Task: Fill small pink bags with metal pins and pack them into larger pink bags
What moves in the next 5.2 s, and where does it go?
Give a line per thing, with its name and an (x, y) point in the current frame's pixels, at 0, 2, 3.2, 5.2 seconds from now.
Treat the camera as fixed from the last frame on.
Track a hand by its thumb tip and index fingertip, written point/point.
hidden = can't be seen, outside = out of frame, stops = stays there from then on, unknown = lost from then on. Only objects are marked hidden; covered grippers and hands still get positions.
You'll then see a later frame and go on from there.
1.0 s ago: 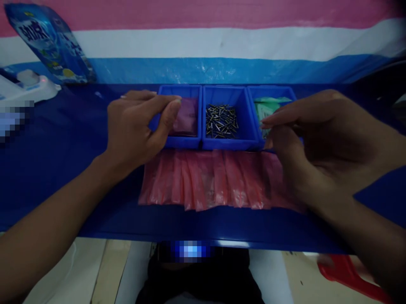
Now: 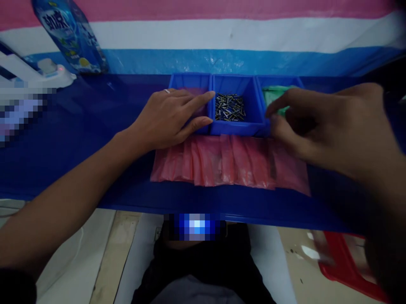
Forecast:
pink zip bag with packed parts: (291, 170) hidden (283, 164) (298, 165)
left hand: (208, 122)/(212, 93) (208, 126)/(219, 113) (207, 129)/(216, 114) (213, 126)/(221, 119)

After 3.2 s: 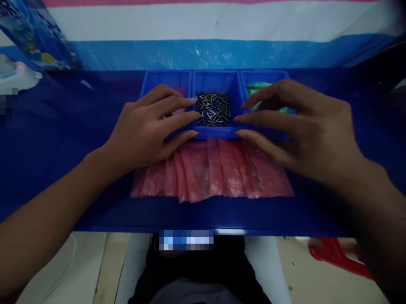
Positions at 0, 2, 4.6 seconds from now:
pink zip bag with packed parts: (273, 176) (288, 177) (194, 89)
left hand: (192, 136)/(201, 118) (197, 135)/(205, 127) (176, 79)/(176, 83)
right hand: (244, 135)/(240, 127) (258, 156)/(278, 178) (292, 106)/(230, 126)

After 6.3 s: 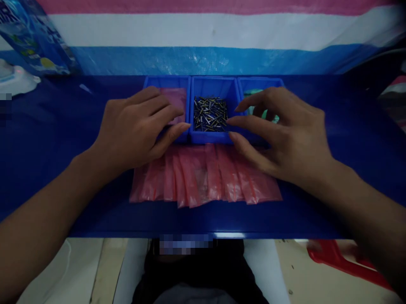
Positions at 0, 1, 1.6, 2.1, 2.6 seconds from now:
row of overlapping pink bags: (190, 176) (190, 176) (179, 181) (179, 173) (191, 170)
left hand: (188, 128)/(178, 120) (192, 138)/(198, 125) (191, 138)/(196, 130) (172, 123)/(196, 125) (173, 123)/(194, 127)
right hand: (232, 136)/(229, 126) (234, 141)/(232, 138) (205, 221)/(174, 193) (180, 229)/(154, 199) (180, 222)/(158, 197)

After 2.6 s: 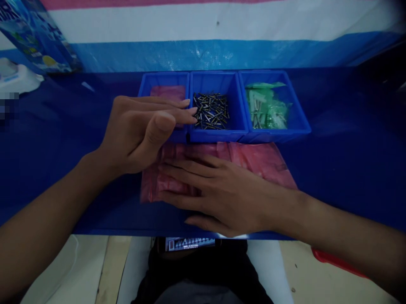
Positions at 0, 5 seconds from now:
pink zip bag with packed parts: (270, 164) (175, 81)
left hand: (175, 121)/(197, 124) (157, 74)/(154, 105)
right hand: (183, 221)/(160, 196) (257, 133)/(240, 142)

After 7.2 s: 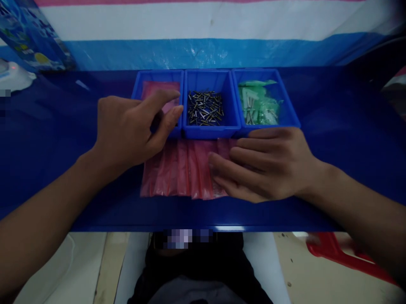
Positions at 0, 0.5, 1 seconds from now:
left hand: (177, 112)/(178, 98) (182, 116)/(183, 103) (180, 128)/(193, 116)
right hand: (213, 177)/(214, 164) (222, 168)/(211, 164) (225, 159)/(221, 157)

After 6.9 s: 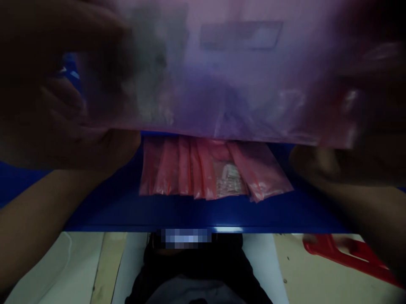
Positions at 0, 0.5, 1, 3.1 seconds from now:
pink zip bag with packed parts: hidden (219, 96) (196, 107) (166, 79)

